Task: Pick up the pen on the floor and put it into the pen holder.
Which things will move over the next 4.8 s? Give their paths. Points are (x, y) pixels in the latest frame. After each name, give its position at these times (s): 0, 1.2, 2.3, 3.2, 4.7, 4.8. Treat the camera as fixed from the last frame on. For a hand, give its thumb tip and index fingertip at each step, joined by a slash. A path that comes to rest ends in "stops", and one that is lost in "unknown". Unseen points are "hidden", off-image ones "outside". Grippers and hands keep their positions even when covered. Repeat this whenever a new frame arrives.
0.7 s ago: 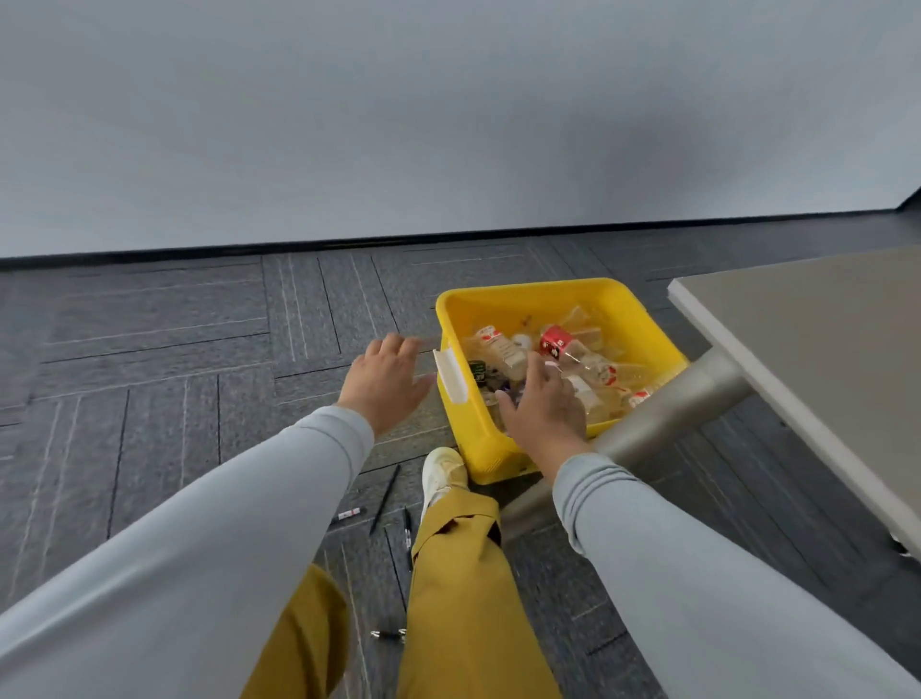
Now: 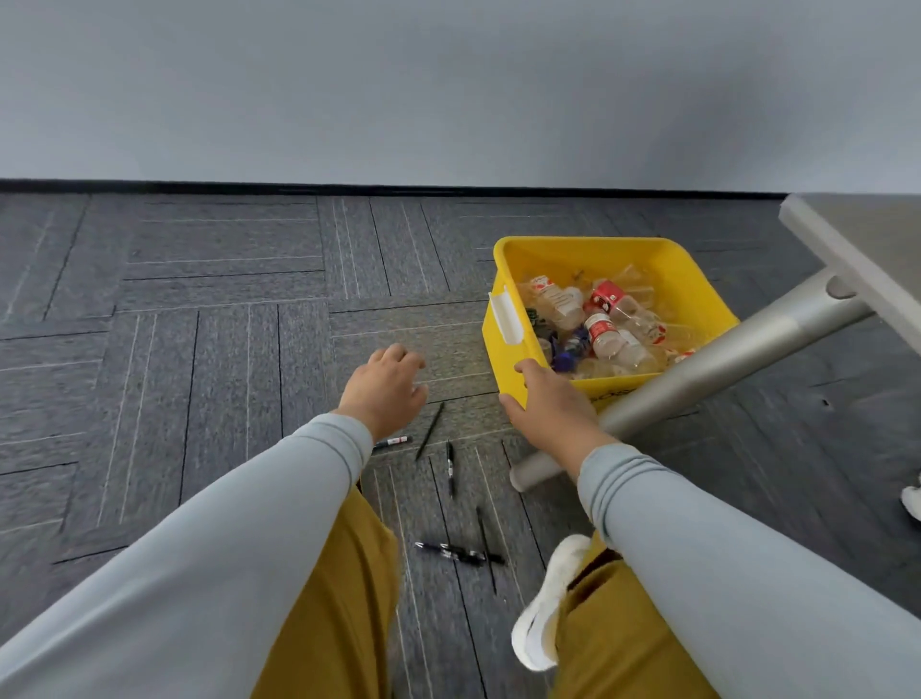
pen with white and red label: (390, 442) (390, 442) (385, 439) (453, 450) (422, 468) (419, 467)
thin black pen: (429, 431) (429, 431) (428, 427) (495, 466) (480, 541) (478, 534)
thin black pen: (486, 549) (486, 549) (433, 427) (497, 474) (483, 548) (481, 541)
black click pen: (450, 468) (450, 468) (450, 468) (450, 468) (418, 463) (416, 461)
left hand: (425, 379)/(422, 357) (404, 469)/(405, 458) (365, 448)/(362, 433) (451, 463)/(438, 465) (410, 475)/(407, 479) (409, 473)/(405, 477)
right hand: (501, 392)/(518, 363) (489, 535)/(494, 531) (428, 428)/(437, 425) (498, 482)/(498, 490) (469, 545)/(462, 569) (462, 539)/(460, 560)

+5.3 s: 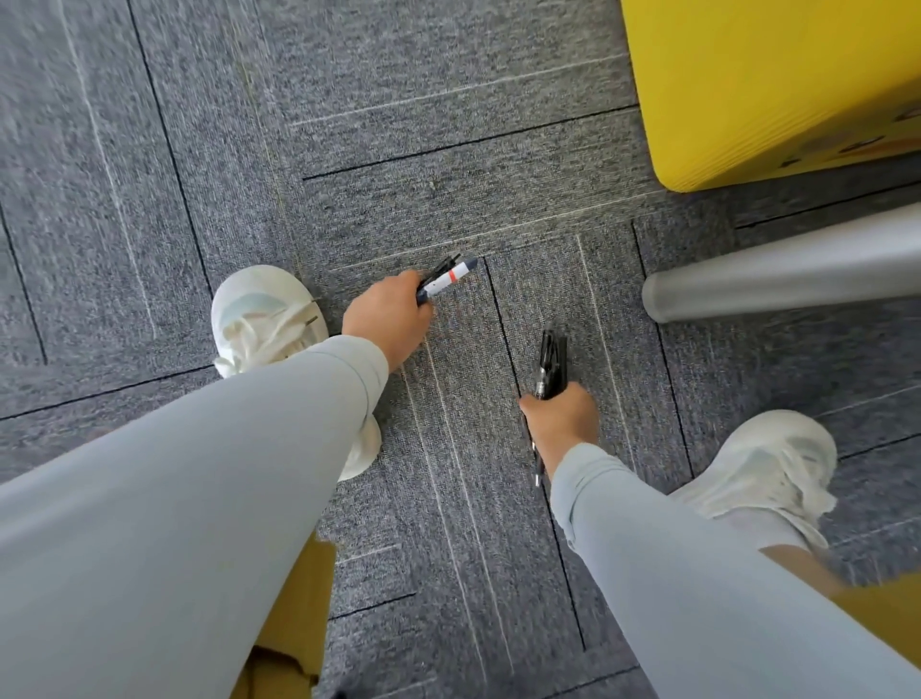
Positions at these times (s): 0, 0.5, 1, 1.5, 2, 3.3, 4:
pen with white and red label: (443, 282) (465, 191) hidden hidden hidden hidden hidden
black click pen: (435, 274) (453, 153) hidden hidden hidden hidden hidden
black click pen: (545, 386) (664, 305) hidden hidden hidden hidden hidden
black click pen: (555, 378) (677, 298) hidden hidden hidden hidden hidden
left hand: (422, 292)/(419, 299) (433, 210)/(417, 225) unknown
right hand: (527, 393)/(541, 398) (616, 309)/(634, 322) unknown

